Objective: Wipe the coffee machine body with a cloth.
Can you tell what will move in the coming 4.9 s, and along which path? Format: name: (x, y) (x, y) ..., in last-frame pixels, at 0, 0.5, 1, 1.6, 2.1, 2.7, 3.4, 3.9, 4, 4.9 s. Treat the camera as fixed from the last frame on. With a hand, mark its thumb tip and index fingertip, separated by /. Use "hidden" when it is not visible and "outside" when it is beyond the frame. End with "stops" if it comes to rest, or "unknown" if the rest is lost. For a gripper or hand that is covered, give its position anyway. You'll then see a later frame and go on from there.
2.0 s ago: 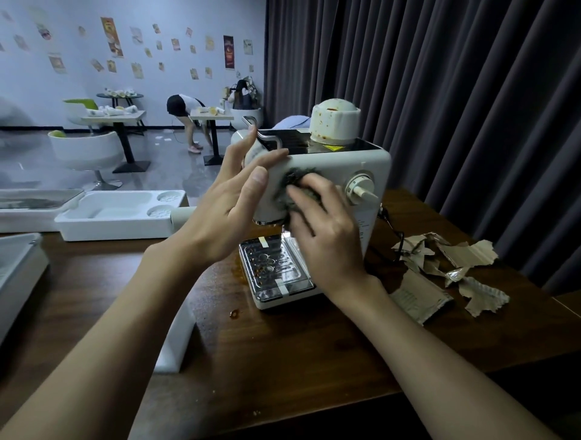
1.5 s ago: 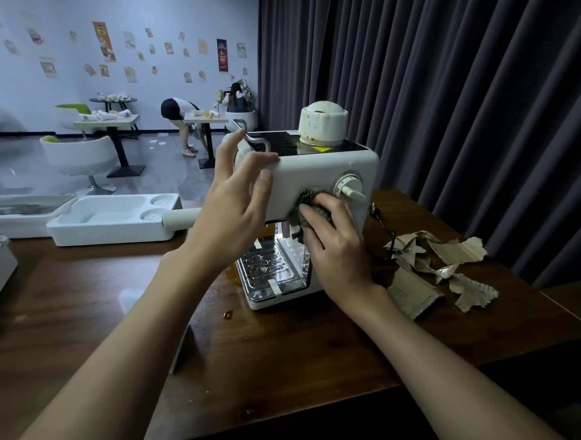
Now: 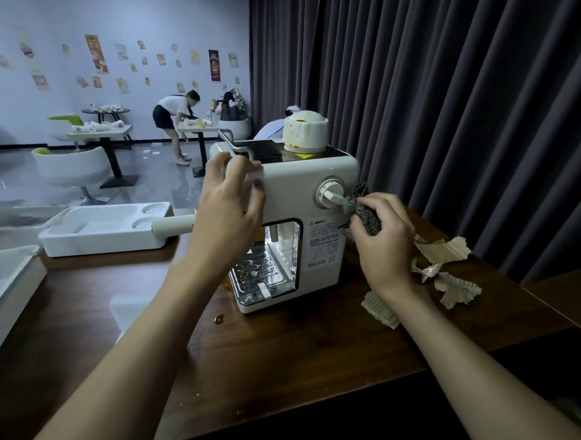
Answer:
dark green cloth: (360, 213) (338, 233) (311, 242) (349, 226) (355, 235) (355, 211) (352, 191) (350, 193) (350, 195) (355, 217)
left hand: (259, 183)/(258, 171) (259, 184)/(256, 173) (258, 187)/(256, 171) (294, 181)/(273, 160) (279, 173)/(258, 167) (282, 161)/(267, 164) (343, 189)/(299, 164) (338, 193)/(297, 171) (331, 195)/(293, 172) (264, 189)/(262, 168)
right hand: (359, 213)/(361, 197) (334, 229)/(345, 211) (312, 246)/(314, 228) (343, 222)/(356, 194) (345, 230)/(358, 199) (346, 212)/(349, 177) (343, 184)/(340, 168) (342, 187)/(338, 169) (342, 190)/(338, 171) (343, 216)/(342, 192)

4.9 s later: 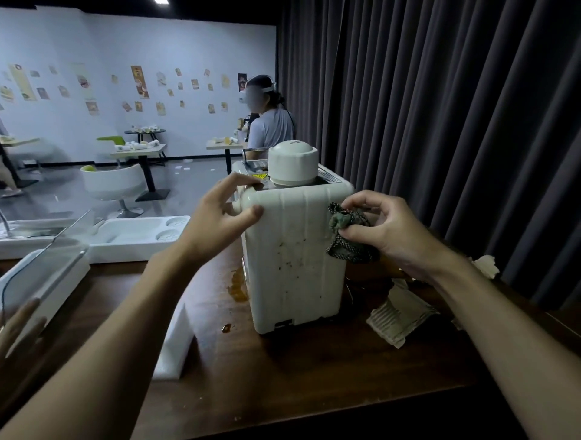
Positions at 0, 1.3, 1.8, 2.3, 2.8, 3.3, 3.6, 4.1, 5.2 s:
dark green cloth: (350, 234) (269, 214) (337, 219) (280, 226) (330, 232) (270, 240) (325, 237) (275, 255) (267, 276)
left hand: (265, 207)/(265, 188) (248, 191)/(264, 184) (248, 190)/(263, 181) (248, 190)/(263, 182) (251, 196)/(263, 182) (250, 196)/(262, 183) (250, 196)/(261, 182) (250, 196)/(261, 181) (263, 219)/(260, 182)
right hand: (339, 233)/(338, 210) (273, 220)/(278, 201) (340, 214)/(347, 202) (284, 227)/(293, 214) (333, 230)/(342, 217) (269, 246)/(271, 232) (325, 238)/(331, 224) (275, 257)/(279, 245) (266, 279)/(269, 269)

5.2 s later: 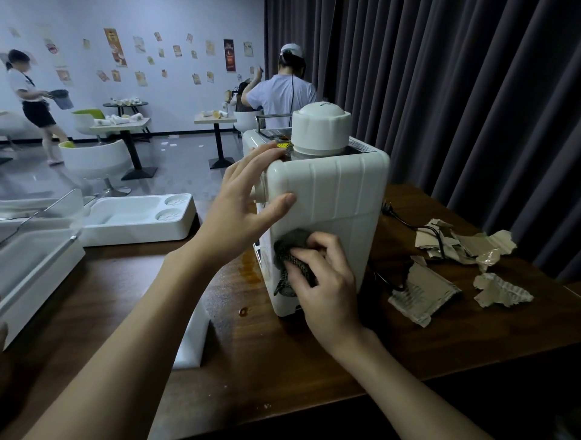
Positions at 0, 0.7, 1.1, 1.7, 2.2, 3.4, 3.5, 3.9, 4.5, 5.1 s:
dark green cloth: (292, 258) (303, 277) (338, 280) (318, 296) (319, 294) (339, 300) (336, 301) (343, 324) (351, 309) (347, 312)
left hand: (292, 194)/(284, 151) (293, 196)/(283, 150) (293, 200)/(281, 150) (293, 200)/(281, 151) (294, 200)/(282, 151) (288, 263)/(292, 262) (323, 291)/(323, 287) (346, 312)/(348, 303) (339, 301)/(337, 264) (329, 312)/(348, 286)
right hand: (291, 260)/(294, 249) (298, 280)/(304, 273) (334, 275)/(344, 262) (313, 298)/(326, 281) (318, 293)/(329, 275) (341, 301)/(355, 268) (342, 302)/(348, 270) (353, 306)/(349, 290) (368, 281)/(356, 275) (365, 286)/(365, 282)

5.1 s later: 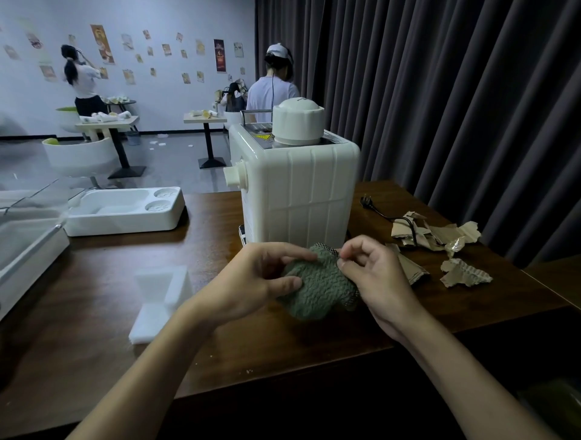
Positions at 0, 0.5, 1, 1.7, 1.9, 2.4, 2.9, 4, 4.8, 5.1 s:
dark green cloth: (320, 283) (311, 276) (318, 268) (324, 266) (325, 269) (313, 268) (309, 265) (315, 241) (301, 219) (290, 217)
left hand: (303, 282)/(319, 258) (303, 262)/(295, 257) (297, 247)/(284, 246) (264, 218)/(267, 149) (265, 217)/(265, 148) (261, 223)/(266, 147) stops
right hand: (337, 262)/(336, 257) (316, 281)/(315, 269) (317, 268)/(338, 244) (318, 273)/(322, 256) (317, 269)/(330, 255) (296, 283)/(316, 261) (304, 273)/(315, 256) (312, 251)/(320, 232) (301, 229)/(309, 208) (297, 228)/(298, 205)

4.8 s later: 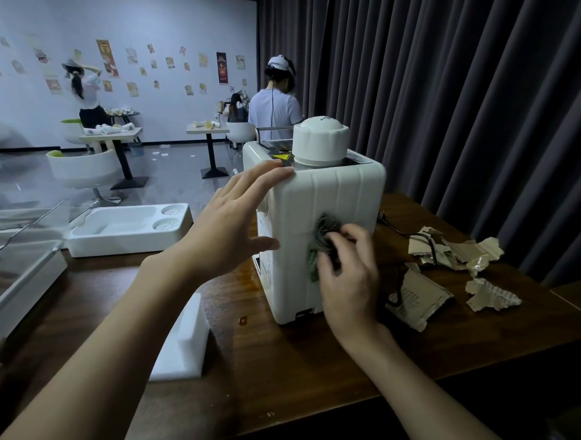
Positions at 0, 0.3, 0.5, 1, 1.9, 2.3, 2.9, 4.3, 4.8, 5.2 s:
white coffee machine: (313, 227) (313, 227) (313, 227) (313, 227) (313, 227) (313, 227) (313, 227) (297, 225) (303, 224) (296, 224)
dark green cloth: (323, 243) (312, 242) (360, 222) (292, 218) (321, 194) (368, 186) (370, 192) (352, 214) (360, 150) (340, 149)
left hand: (280, 247)/(287, 168) (280, 248)/(288, 169) (279, 248)/(289, 169) (280, 248)/(288, 168) (280, 249)/(276, 161) (286, 246)/(283, 166) (292, 239)/(282, 166) (272, 195)/(257, 164) (341, 143)/(290, 119) (329, 143)/(288, 112)
right hand: (323, 254)/(332, 232) (319, 254)/(320, 229) (363, 229)/(373, 208) (303, 236)/(300, 214) (329, 211)/(326, 186) (371, 187)/(378, 165) (375, 198)/(379, 175) (351, 221)/(350, 198) (357, 149)/(350, 139) (337, 144)/(327, 130)

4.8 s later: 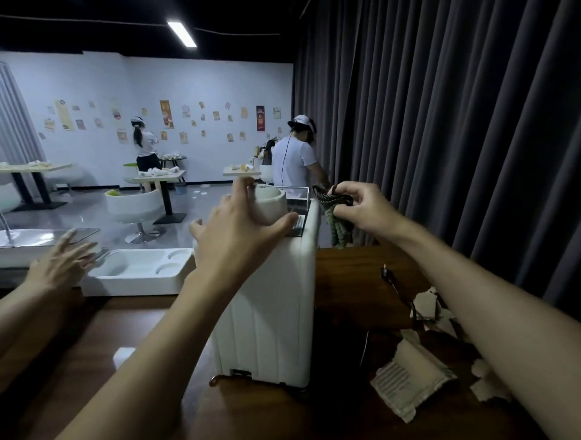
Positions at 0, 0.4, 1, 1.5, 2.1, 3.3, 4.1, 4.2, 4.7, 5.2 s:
white coffee machine: (263, 289) (265, 286) (269, 283) (258, 298) (257, 296) (251, 294) stops
dark green cloth: (336, 212) (318, 210) (329, 227) (319, 249) (309, 254) (299, 263) (331, 260) (330, 260) (241, 265) (313, 261)
left hand: (299, 212)/(257, 188) (291, 210)/(257, 181) (265, 225)/(253, 186) (244, 254)/(235, 199) (232, 252)/(239, 237) (205, 250)/(219, 237) (205, 249)/(222, 236) (205, 250)/(220, 235) (195, 247)/(221, 238) (208, 250)/(224, 238)
right hand: (333, 211)/(326, 202) (316, 205)/(306, 192) (328, 219)/(327, 192) (320, 241)/(321, 214) (315, 263)/(316, 242) (299, 258)/(308, 238) (307, 281)/(335, 252) (312, 280)/(337, 250) (237, 280)/(239, 251) (310, 268)/(320, 247)

